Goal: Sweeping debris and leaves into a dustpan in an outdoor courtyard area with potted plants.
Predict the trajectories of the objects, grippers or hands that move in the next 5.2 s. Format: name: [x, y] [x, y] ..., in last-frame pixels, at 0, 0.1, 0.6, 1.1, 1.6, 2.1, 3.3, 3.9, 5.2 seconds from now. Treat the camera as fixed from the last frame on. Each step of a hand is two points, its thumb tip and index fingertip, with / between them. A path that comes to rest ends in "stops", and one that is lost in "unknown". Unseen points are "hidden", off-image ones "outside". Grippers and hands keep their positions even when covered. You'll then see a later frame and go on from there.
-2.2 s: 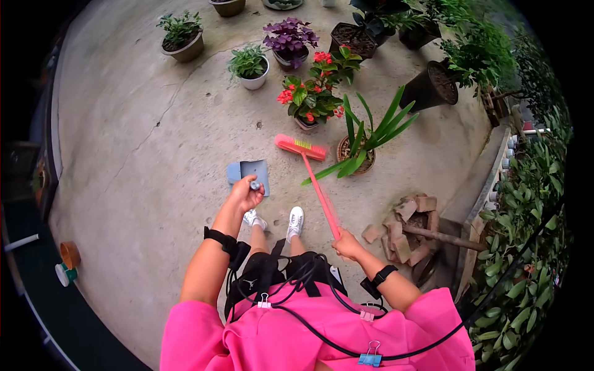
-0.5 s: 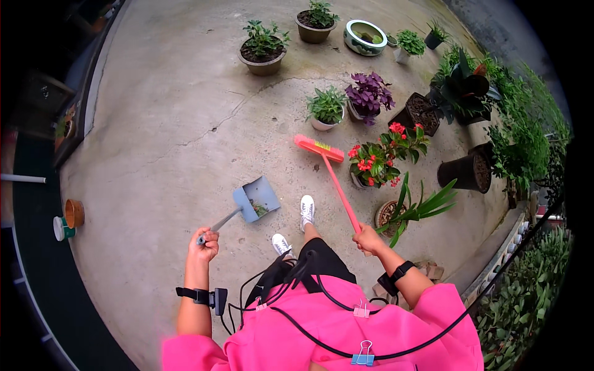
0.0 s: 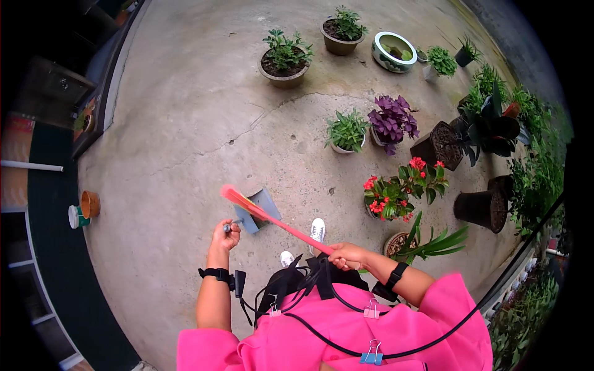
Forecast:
pink broom: [263, 214] [257, 212] [287, 151] [305, 98] [268, 100] [245, 96] [275, 84] [232, 105] [349, 53]
blue long-handled dustpan: [257, 211] [260, 207] [246, 198] [221, 144] [228, 121] [226, 117] [221, 122] [216, 130] [279, 77]
left hand: [229, 215]/[230, 220] [229, 216]/[232, 224] [192, 227]/[203, 228] [185, 177]/[192, 180] [204, 125]/[202, 126] [211, 116]/[209, 118] [192, 137]/[191, 141] [203, 129]/[201, 130] [219, 98]/[227, 100]
right hand: [329, 257]/[324, 253] [336, 257]/[326, 250] [355, 221]/[351, 214] [337, 150]/[338, 149] [310, 146]/[311, 142] [312, 127]/[310, 126] [308, 134]/[311, 131] [290, 139]/[289, 138] [362, 99]/[364, 98]

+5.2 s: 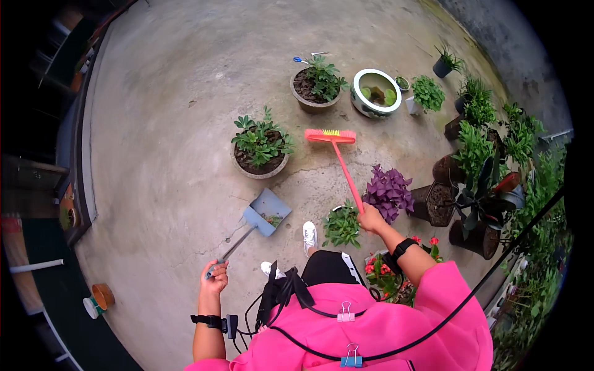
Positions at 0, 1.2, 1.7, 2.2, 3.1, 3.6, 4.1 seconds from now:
pink broom: [337, 150] [358, 145] [291, 201] [315, 162] [321, 185] [279, 217] [288, 193]
blue long-handled dustpan: [266, 212] [274, 203] [271, 206] [268, 204] [263, 211] [257, 218] [257, 216]
left hand: [214, 259]/[223, 260] [251, 209]/[253, 214] [255, 206]/[257, 212] [255, 206]/[256, 212] [227, 230]/[226, 236] [251, 221]/[252, 226] [249, 222]/[250, 227]
right hand: [359, 215]/[359, 208] [376, 207]/[376, 201] [349, 264]/[343, 254] [364, 236]/[362, 225] [371, 258]/[368, 247] [341, 274]/[336, 267] [331, 259]/[328, 249]

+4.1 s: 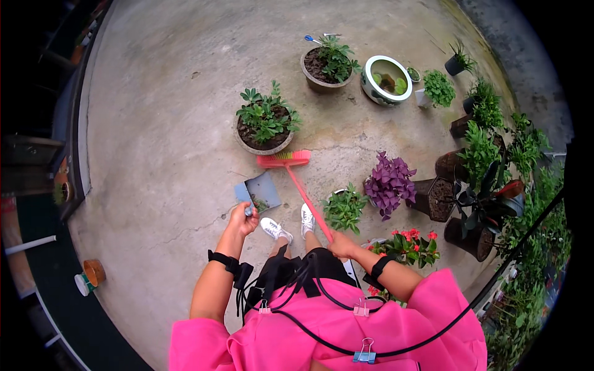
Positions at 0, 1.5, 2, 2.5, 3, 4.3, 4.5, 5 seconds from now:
pink broom: [291, 172] [264, 200] [276, 184] [289, 166] [263, 207] [252, 194] [258, 190] [202, 275]
blue long-handled dustpan: [257, 194] [256, 198] [254, 210] [250, 209] [244, 213] [217, 244] [203, 261] [195, 274]
left hand: [249, 200]/[249, 206] [239, 210]/[240, 215] [229, 228]/[229, 234] [240, 226]/[242, 231] [242, 231]/[246, 237] [198, 293]/[204, 294] [191, 305]/[197, 306] [194, 278]/[196, 281]
right hand: [331, 244]/[328, 233] [338, 248]/[332, 243] [333, 237]/[330, 231] [364, 236]/[358, 225] [350, 249]/[343, 244] [329, 248]/[326, 238] [313, 245]/[313, 235] [268, 283]/[266, 278]

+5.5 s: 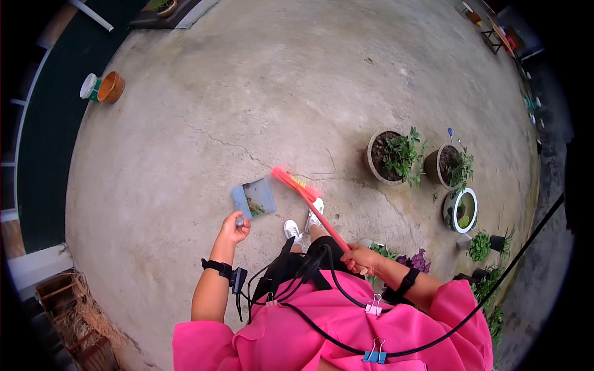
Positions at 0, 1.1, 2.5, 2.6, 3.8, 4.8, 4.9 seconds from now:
pink broom: [307, 201] [374, 99] [449, 89] [453, 90] [497, 126] [505, 134] [505, 120]
blue long-handled dustpan: [253, 198] [292, 70] [431, 33] [440, 37] [499, 90] [506, 114] [505, 114]
left hand: [241, 209]/[243, 214] [234, 90]/[243, 93] [394, 5]/[398, 8] [405, 8]/[409, 11] [482, 58]/[483, 61] [504, 101]/[504, 98] [505, 105]/[504, 103]
right hand: [344, 256]/[344, 251] [382, 146]/[384, 149] [430, 99]/[431, 101] [432, 96]/[433, 99] [486, 115]/[485, 118] [498, 125]/[496, 128] [502, 121]/[499, 123]

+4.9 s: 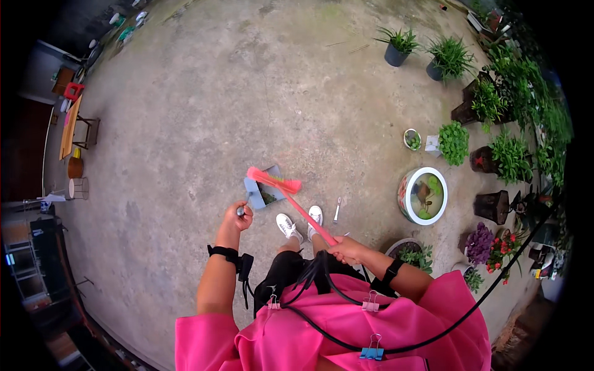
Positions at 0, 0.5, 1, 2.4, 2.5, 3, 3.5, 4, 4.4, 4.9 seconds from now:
pink broom: [285, 194] [313, 155] [247, 182] [355, 47] [357, 42] [361, 19] outside outside outside outside
blue long-handled dustpan: [265, 190] [261, 179] [256, 182] [267, 34] [273, 26] outside outside outside stops
left hand: [245, 198]/[242, 203] [261, 179]/[261, 186] [234, 187]/[233, 192] [228, 40]/[227, 42] [237, 29]/[233, 31] outside outside outside stops
right hand: [332, 249]/[332, 244] [349, 235]/[348, 228] [319, 233]/[316, 228] [359, 80]/[361, 82] [360, 74]/[361, 76] [367, 39]/[368, 41] [381, 3]/[382, 6] outside outside outside

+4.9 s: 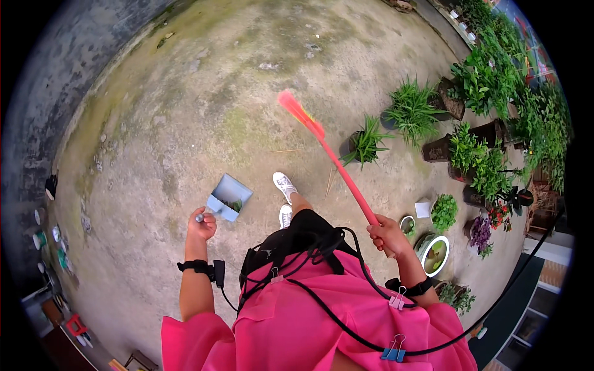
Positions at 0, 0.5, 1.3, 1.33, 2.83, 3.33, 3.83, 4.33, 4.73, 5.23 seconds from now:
pink broom: [323, 143] [319, 143] [324, 153] [324, 153] [319, 179] [293, 192] [310, 198] [309, 189] [284, 202] [314, 179]
blue long-handled dustpan: [228, 198] [226, 198] [227, 197] [227, 197] [274, 205] stops
left hand: [202, 205]/[201, 213] [200, 207]/[200, 215] [200, 204]/[200, 212] [201, 204]/[200, 213] [250, 219]/[250, 229] [268, 207]/[270, 215] [272, 207]/[275, 216] [272, 209]/[274, 217] [272, 208]/[273, 218] [230, 234]/[231, 241]
right hand: [370, 226]/[367, 220] [367, 223]/[364, 217] [369, 231]/[367, 224] [369, 232]/[367, 226] [361, 252]/[362, 248] [368, 261]/[363, 256] [361, 266]/[359, 259] [371, 268]/[367, 260] [358, 264]/[350, 259] [369, 260]/[366, 253]

